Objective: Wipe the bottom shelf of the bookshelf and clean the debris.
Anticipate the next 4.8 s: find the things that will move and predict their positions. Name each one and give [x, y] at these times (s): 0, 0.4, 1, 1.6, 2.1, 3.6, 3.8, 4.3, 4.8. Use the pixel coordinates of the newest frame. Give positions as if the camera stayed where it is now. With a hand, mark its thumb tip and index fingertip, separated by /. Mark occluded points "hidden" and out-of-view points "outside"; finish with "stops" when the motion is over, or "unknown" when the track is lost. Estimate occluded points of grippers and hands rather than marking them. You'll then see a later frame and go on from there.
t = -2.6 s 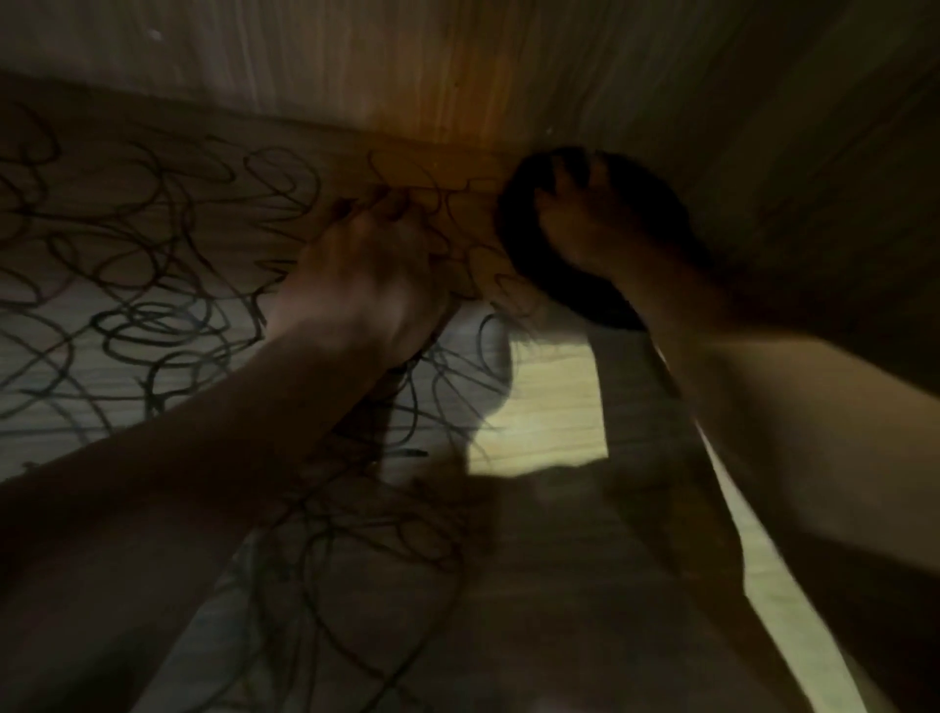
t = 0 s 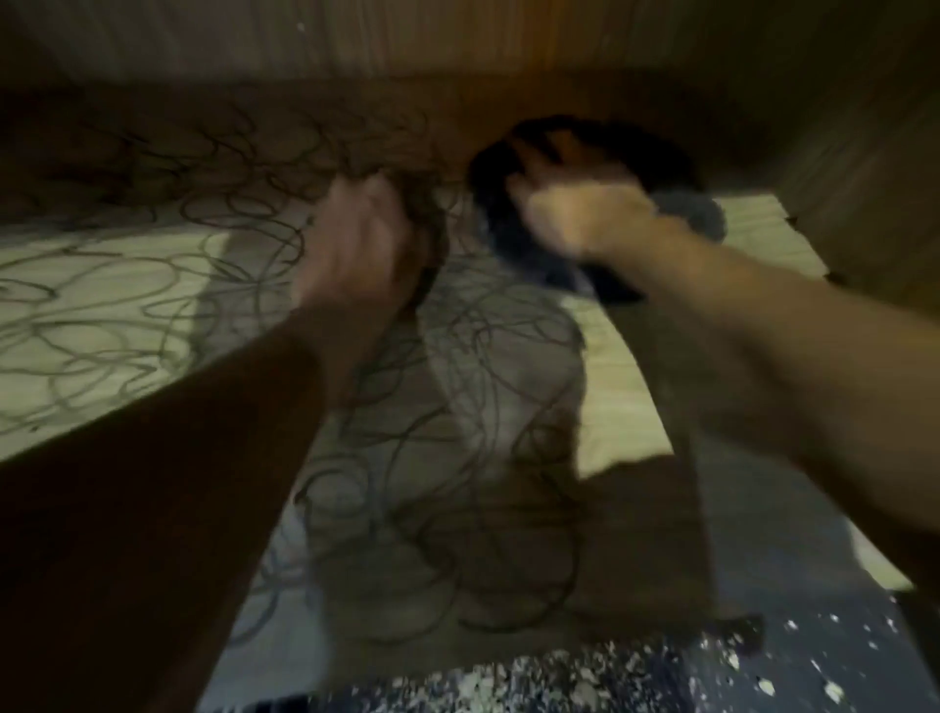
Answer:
dark gray cleaning cloth: hidden [643, 256] [623, 342] [667, 240] [637, 333] [620, 312] [637, 296] [583, 457] [670, 324]

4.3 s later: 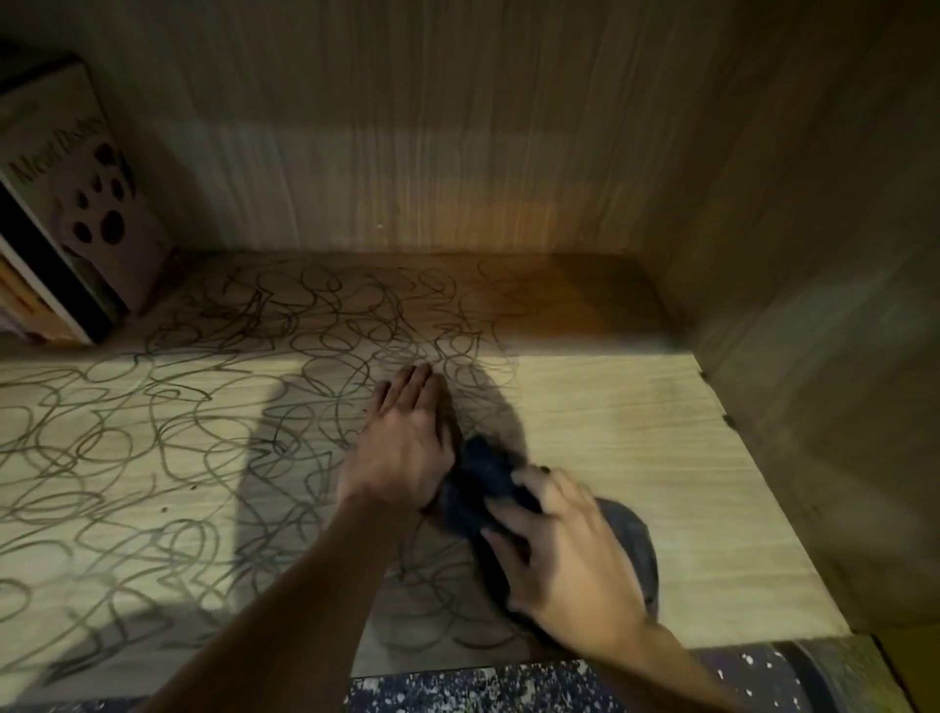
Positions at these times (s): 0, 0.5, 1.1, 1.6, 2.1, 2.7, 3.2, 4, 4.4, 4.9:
dark gray cleaning cloth: [543, 532] [610, 445] [571, 543] [592, 491] [505, 600] [510, 414] [485, 503] [573, 413] [543, 431] [550, 489]
left hand: [447, 403]/[435, 355] [447, 406]/[435, 355] [448, 406]/[434, 355] [446, 404]/[433, 358] [405, 424]/[410, 383] [354, 424]/[355, 370] [356, 417]/[350, 363] [354, 421]/[353, 370] [350, 419]/[354, 370] [353, 424]/[353, 378]
right hand: [492, 519]/[486, 504] [568, 418]/[565, 398] [523, 512]/[511, 476] [552, 455]/[548, 428] [447, 588]/[437, 538] [477, 383]/[480, 366] [444, 476]/[434, 449] [540, 382]/[546, 367] [507, 398]/[516, 380] [506, 474]/[496, 442]

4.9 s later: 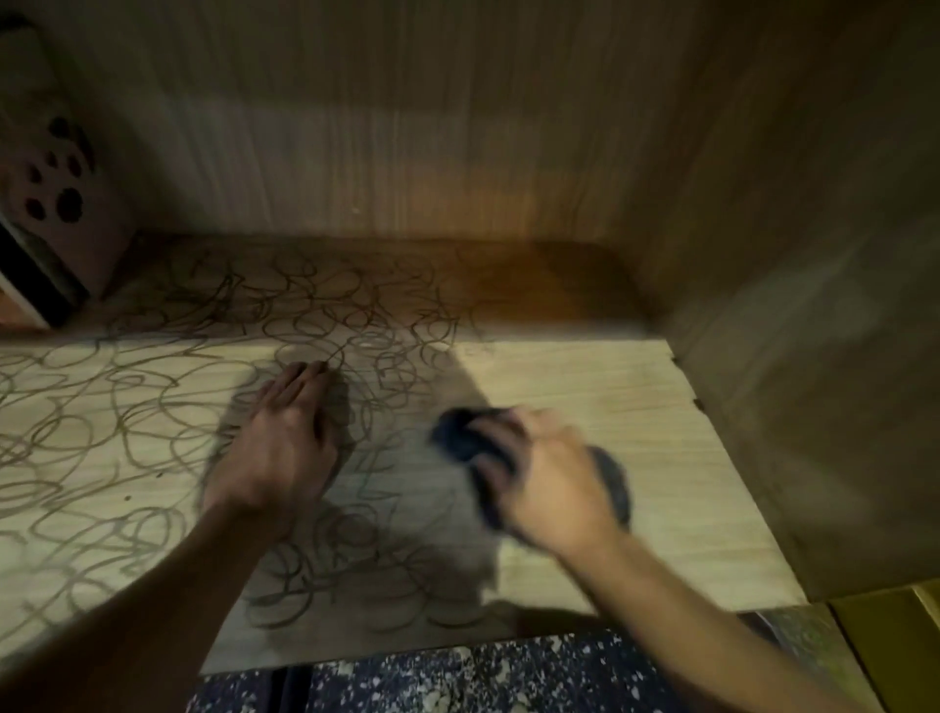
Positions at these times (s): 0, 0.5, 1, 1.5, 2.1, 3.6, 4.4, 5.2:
dark gray cleaning cloth: [526, 470] [630, 371] [579, 424] [526, 534] [470, 533] [562, 560] [476, 656] [474, 612]
left hand: [329, 408]/[329, 361] [483, 387]/[470, 341] [478, 389]/[470, 359] [345, 453]/[336, 382] [352, 447]/[344, 395] [276, 505]/[275, 454] [264, 512]/[270, 460] [270, 511]/[274, 459]
right hand: [483, 455]/[474, 425] [609, 347]/[613, 329] [554, 393]/[555, 371] [480, 525]/[463, 491] [422, 517]/[414, 484] [537, 517]/[541, 472] [442, 604]/[441, 545] [432, 570]/[434, 516]

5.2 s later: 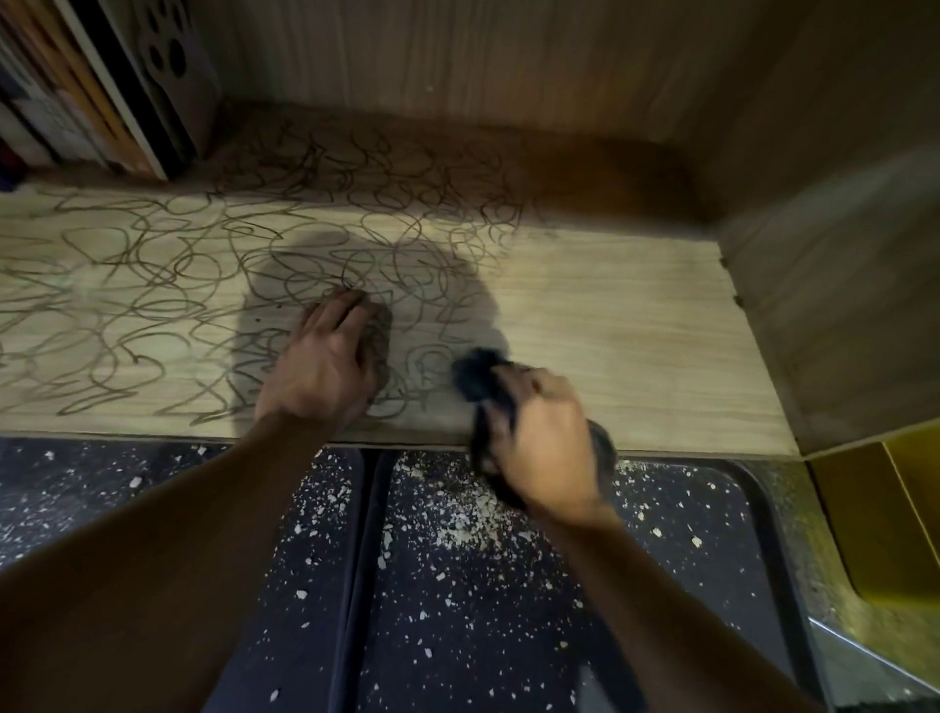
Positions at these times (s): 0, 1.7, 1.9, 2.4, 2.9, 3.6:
dark gray cleaning cloth: [529, 432] [539, 389] [574, 275] [566, 261] [559, 247] [610, 189]
left hand: [371, 342]/[369, 305] [439, 329]/[437, 292] [463, 257]/[467, 237] unknown
right hand: [498, 398]/[500, 362] [511, 351]/[517, 316] [551, 238]/[564, 237] unknown

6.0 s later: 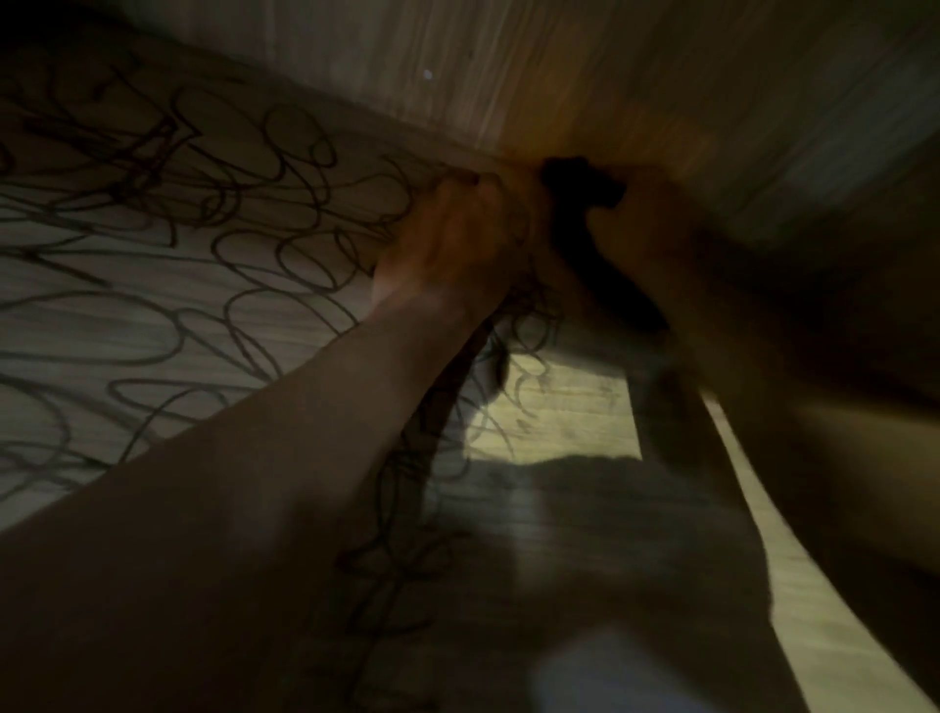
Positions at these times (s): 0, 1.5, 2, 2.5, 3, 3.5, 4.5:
dark gray cleaning cloth: hidden [567, 269] [601, 466] outside [409, 307] [503, 400] [477, 277]
left hand: [510, 213]/[492, 188] [456, 168]/[462, 121] [500, 337]/[520, 284] outside/[485, 658] [520, 345]/[490, 287] [591, 436]/[592, 365] [551, 289]/[550, 257]

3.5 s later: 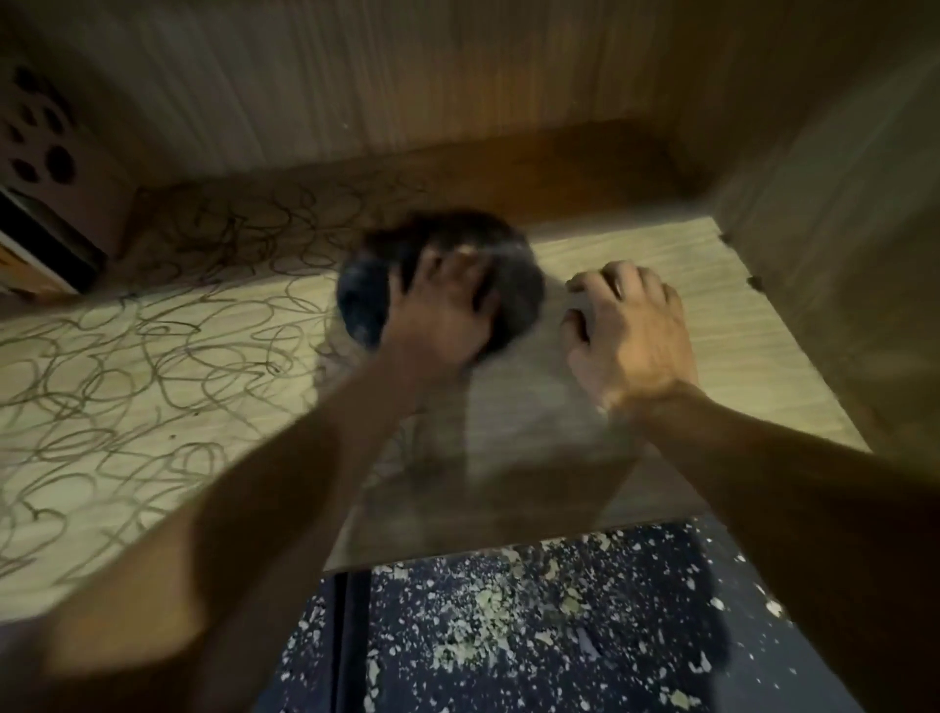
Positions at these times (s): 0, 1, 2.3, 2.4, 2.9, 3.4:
dark gray cleaning cloth: [438, 282] [412, 226] [413, 229] [354, 192] [453, 226] hidden
left hand: [490, 280]/[487, 244] [454, 212]/[454, 195] [444, 199]/[431, 185] [377, 162]/[354, 155] [491, 211]/[490, 195] unknown
right hand: [569, 313]/[577, 286] [544, 280]/[546, 252] [536, 248]/[536, 222] [529, 244]/[530, 210] stops

